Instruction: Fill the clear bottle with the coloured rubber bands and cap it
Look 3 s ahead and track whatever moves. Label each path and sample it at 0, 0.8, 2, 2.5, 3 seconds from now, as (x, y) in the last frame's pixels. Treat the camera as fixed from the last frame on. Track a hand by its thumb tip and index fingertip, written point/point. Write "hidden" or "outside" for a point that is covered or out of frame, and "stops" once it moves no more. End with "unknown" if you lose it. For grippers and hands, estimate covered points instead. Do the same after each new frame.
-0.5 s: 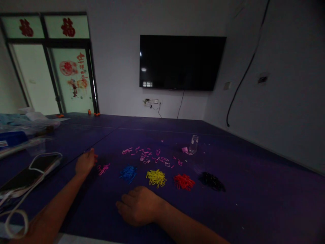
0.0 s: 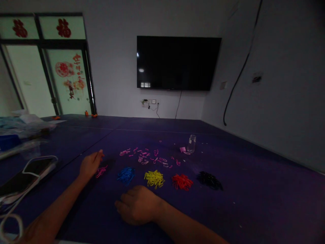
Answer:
left hand: (102, 151)/(103, 158) (107, 154)/(107, 163) (120, 144)/(117, 145) (126, 145)/(124, 150) (142, 142)/(141, 149)
right hand: (118, 212)/(121, 207) (164, 141)/(163, 142) (182, 152)/(182, 154) (174, 158)/(177, 160) (160, 147)/(159, 153)

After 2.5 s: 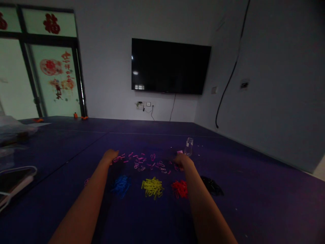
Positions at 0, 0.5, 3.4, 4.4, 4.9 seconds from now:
large bunch of pink rubber bands: (145, 163) (148, 162) (137, 161) (139, 160) (144, 161)
left hand: (121, 150)/(118, 155) (138, 147)/(137, 154) (131, 159)/(129, 161) (134, 152)/(136, 150) (136, 159)/(139, 158)
right hand: (171, 162)/(174, 164) (157, 152)/(156, 157) (140, 160)/(139, 166) (145, 155)/(143, 150) (155, 155)/(153, 149)

